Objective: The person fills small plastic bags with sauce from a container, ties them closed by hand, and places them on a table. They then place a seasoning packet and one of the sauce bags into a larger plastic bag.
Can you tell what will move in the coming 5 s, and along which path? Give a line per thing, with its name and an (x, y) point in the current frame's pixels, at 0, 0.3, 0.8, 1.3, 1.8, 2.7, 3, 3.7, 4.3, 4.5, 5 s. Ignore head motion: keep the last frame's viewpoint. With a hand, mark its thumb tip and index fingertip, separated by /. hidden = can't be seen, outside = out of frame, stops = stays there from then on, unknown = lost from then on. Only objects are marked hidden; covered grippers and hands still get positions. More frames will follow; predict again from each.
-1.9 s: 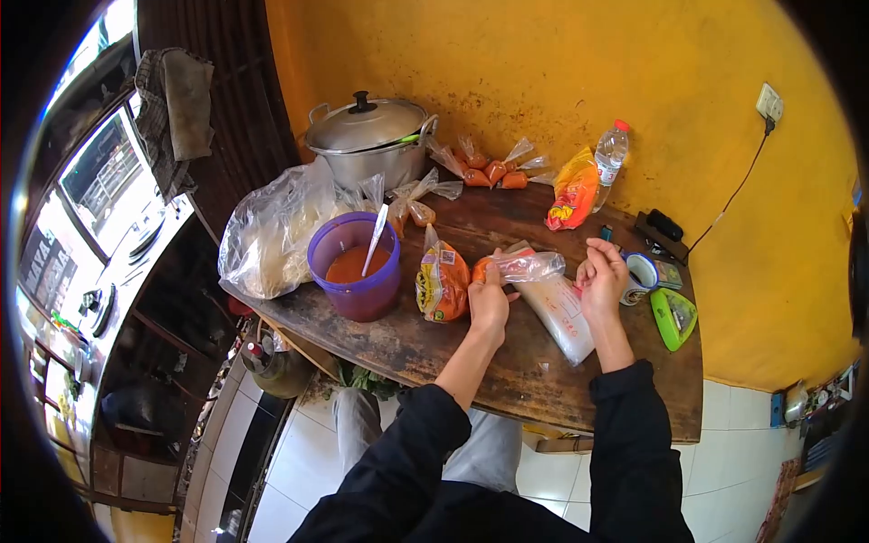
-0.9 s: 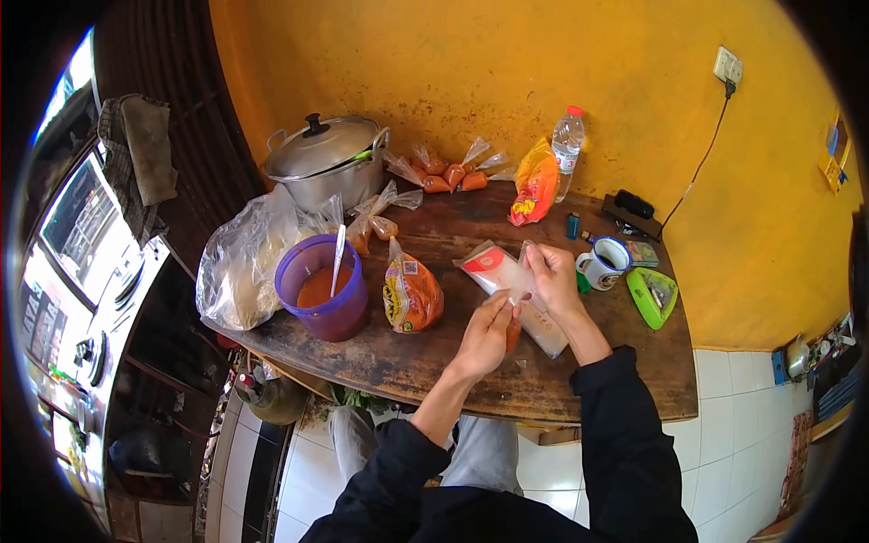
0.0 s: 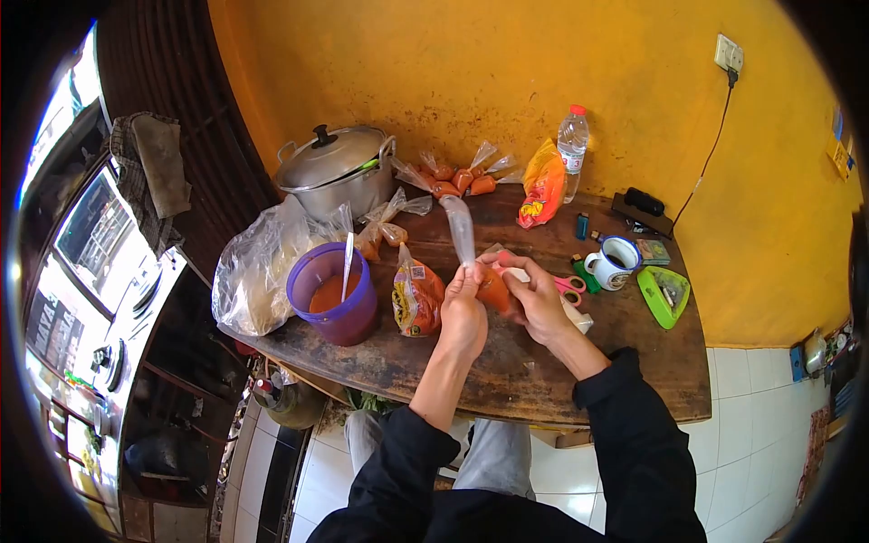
small clear plastic bag of orange sauce: (486, 282) (503, 283) (490, 314) (525, 276) (499, 295) (494, 310) (485, 306) (502, 328) (528, 303) (537, 307) (512, 293)
left hand: (470, 267)/(478, 276) (489, 294)/(497, 300) (471, 325)/(473, 322) (496, 281)/(509, 276) (493, 304)/(490, 294) (483, 336)/(483, 321) (483, 318)/(482, 308) (499, 312)/(499, 311) (512, 314)/(512, 317) (521, 327)/(521, 329) (499, 315)/(503, 311)
right hand: (502, 279)/(500, 277) (508, 296)/(504, 286) (515, 294)/(520, 294) (511, 301)/(513, 305) (503, 292)/(509, 300) (495, 326)/(498, 309) (487, 313)/(501, 309) (500, 292)/(507, 307) (530, 268)/(535, 289) (545, 256)/(552, 274) (553, 267)/(541, 269)

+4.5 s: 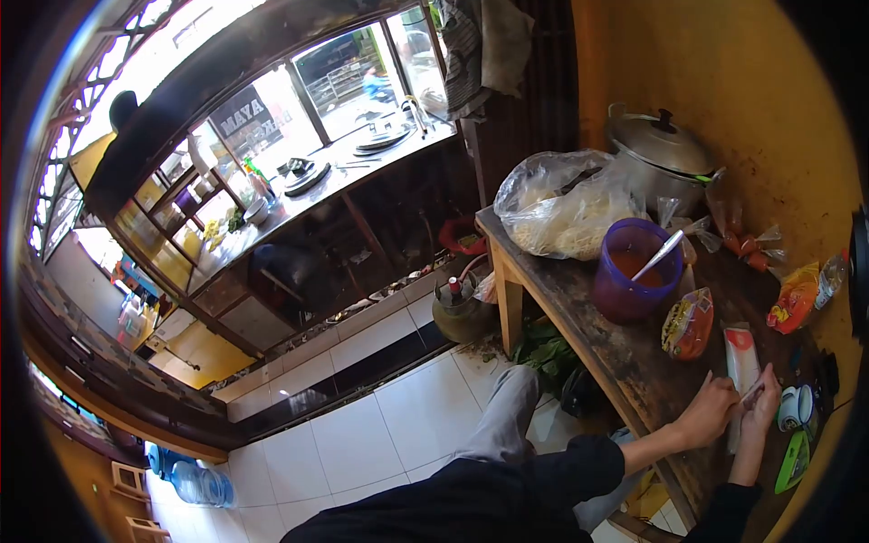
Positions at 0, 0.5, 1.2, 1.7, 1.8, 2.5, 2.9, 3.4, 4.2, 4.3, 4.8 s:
small clear plastic bag of orange sauce: (744, 399) (747, 376) (774, 188) hidden hidden hidden hidden hidden hidden hidden hidden
left hand: (731, 407)/(729, 408) (732, 386)/(735, 385) (700, 423)/(715, 390) (701, 428)/(718, 392) (711, 421)/(729, 379) (714, 417)/(728, 374) (713, 416)/(729, 374) (730, 377)/(734, 348) (729, 378)/(725, 375) (727, 383)/(721, 390) (729, 376)/(707, 392)
right hand: (770, 362)/(765, 381) (781, 378)/(772, 373) (797, 249)/(807, 238) (753, 366)/(753, 366) (754, 374)/(753, 369) (747, 372)/(749, 355) (753, 367)/(753, 367) (746, 369)/(741, 373) (739, 373)/(739, 377) (739, 369)/(744, 369) (718, 383)/(718, 388)

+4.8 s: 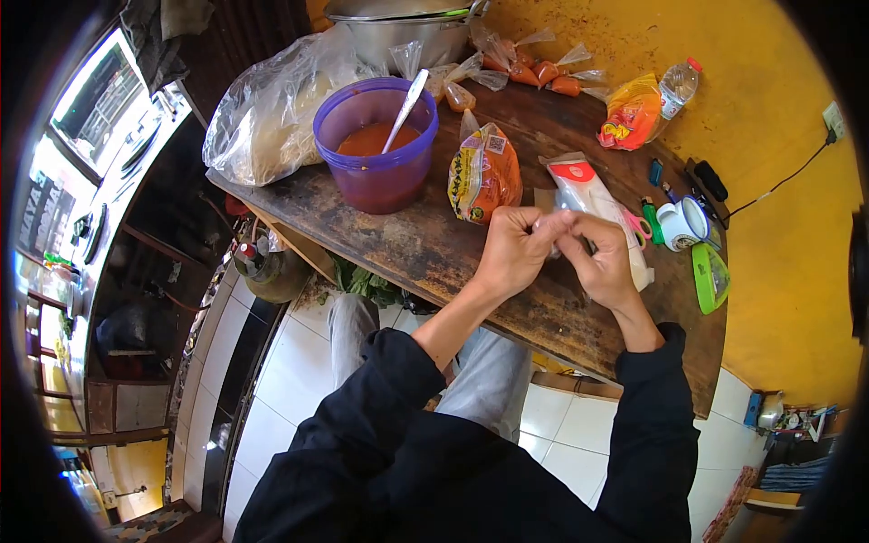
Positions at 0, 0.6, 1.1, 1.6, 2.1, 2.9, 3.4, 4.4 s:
small clear plastic bag of orange sauce: (559, 214) (561, 208) (574, 199) (568, 201) (566, 208) (440, 212) (465, 180) (495, 174)
orange and yellow printed sauce pouch: (485, 174) (485, 174) (485, 174) (485, 174) (485, 174) (481, 174) (551, 212) (554, 213)
left hand: (572, 220)/(549, 250) (564, 234)/(556, 203) (563, 217)/(552, 180) (561, 216)/(555, 199) (577, 218)/(582, 196) (440, 211)/(477, 207) (460, 174)/(485, 163) (537, 198)/(540, 171)
right hand: (558, 234)/(564, 239) (572, 223)/(570, 225) (579, 213)/(582, 222) (580, 212)/(588, 214) (582, 215)/(600, 211) (463, 203)/(491, 160) (539, 230)/(550, 186) (537, 232)/(550, 189)

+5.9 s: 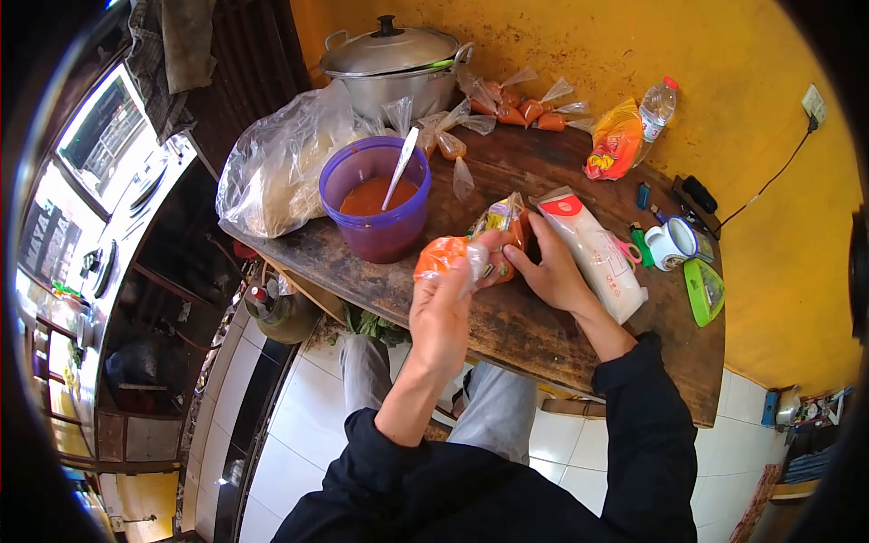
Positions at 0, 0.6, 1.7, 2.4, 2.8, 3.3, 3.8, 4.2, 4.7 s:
small clear plastic bag of orange sauce: (448, 259) (519, 246) (514, 248) (583, 273) (583, 277) (574, 319) (494, 256) (554, 246) (539, 269)
left hand: (457, 256)/(484, 233) (532, 243)/(546, 216) (497, 237)/(501, 203) (574, 268)/(596, 269) (578, 259)/(594, 278) (569, 291)/(577, 315) (464, 228)/(490, 225) (528, 273)/(539, 277) (521, 273)/(521, 279)
right hand: (513, 249)/(522, 210) (549, 263)/(554, 239) (552, 277)/(559, 218) (588, 229)/(592, 243) (592, 229)/(600, 255) (588, 202)/(588, 222) (518, 295)/(515, 232) (605, 293)/(599, 261) (568, 273)/(588, 280)

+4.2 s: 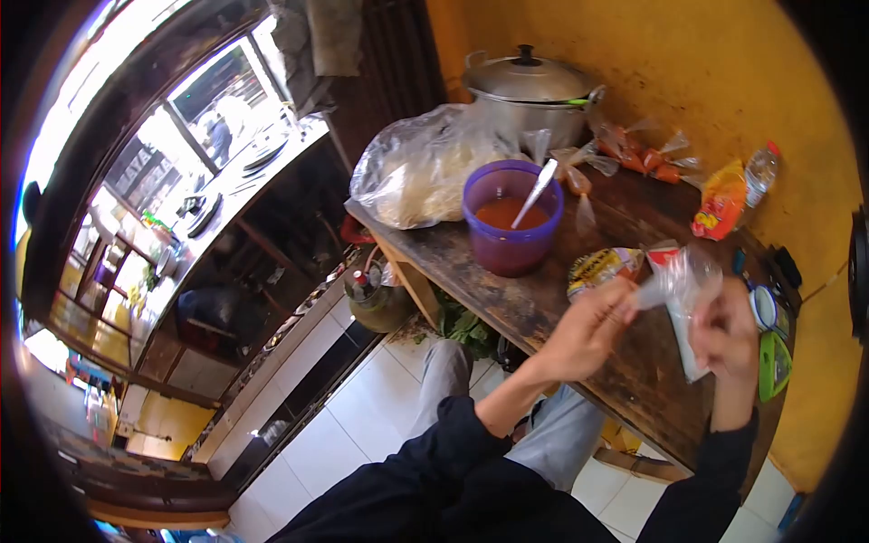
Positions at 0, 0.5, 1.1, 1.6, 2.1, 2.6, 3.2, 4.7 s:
small clear plastic bag of orange sauce: (659, 289) (646, 304) (686, 375) (656, 298) (683, 310) (624, 306) (637, 345) (656, 291)
left hand: (633, 308)/(641, 315) (628, 306)/(627, 312) (669, 356)/(671, 355) (648, 325)/(651, 311) (651, 334)/(660, 316) (643, 290)/(647, 287) (661, 330)/(657, 332) (690, 402)/(715, 342)
right hand: (691, 338)/(692, 308) (665, 315)/(680, 325) (670, 312)/(688, 324) (664, 313)/(681, 338) (666, 329)/(680, 306) (649, 307)/(665, 306) (671, 286)/(660, 315) (666, 314)/(665, 284)

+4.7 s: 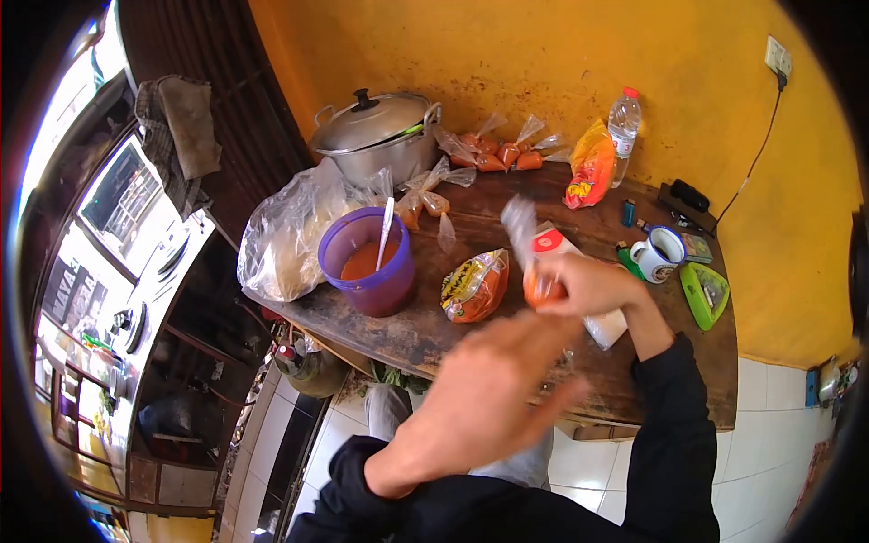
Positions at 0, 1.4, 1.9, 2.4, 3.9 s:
small clear plastic bag of orange sauce: (538, 278) (493, 150) stops
left hand: (568, 384)/(573, 317) (578, 301)/(573, 290) (563, 287)/(557, 257) (564, 266)/(563, 246) (554, 255)/(545, 271)
right hand: (540, 300)/(529, 273) (583, 268)/(586, 269) (574, 276)/(569, 269) (591, 246)/(591, 245) (564, 250)/(561, 255)

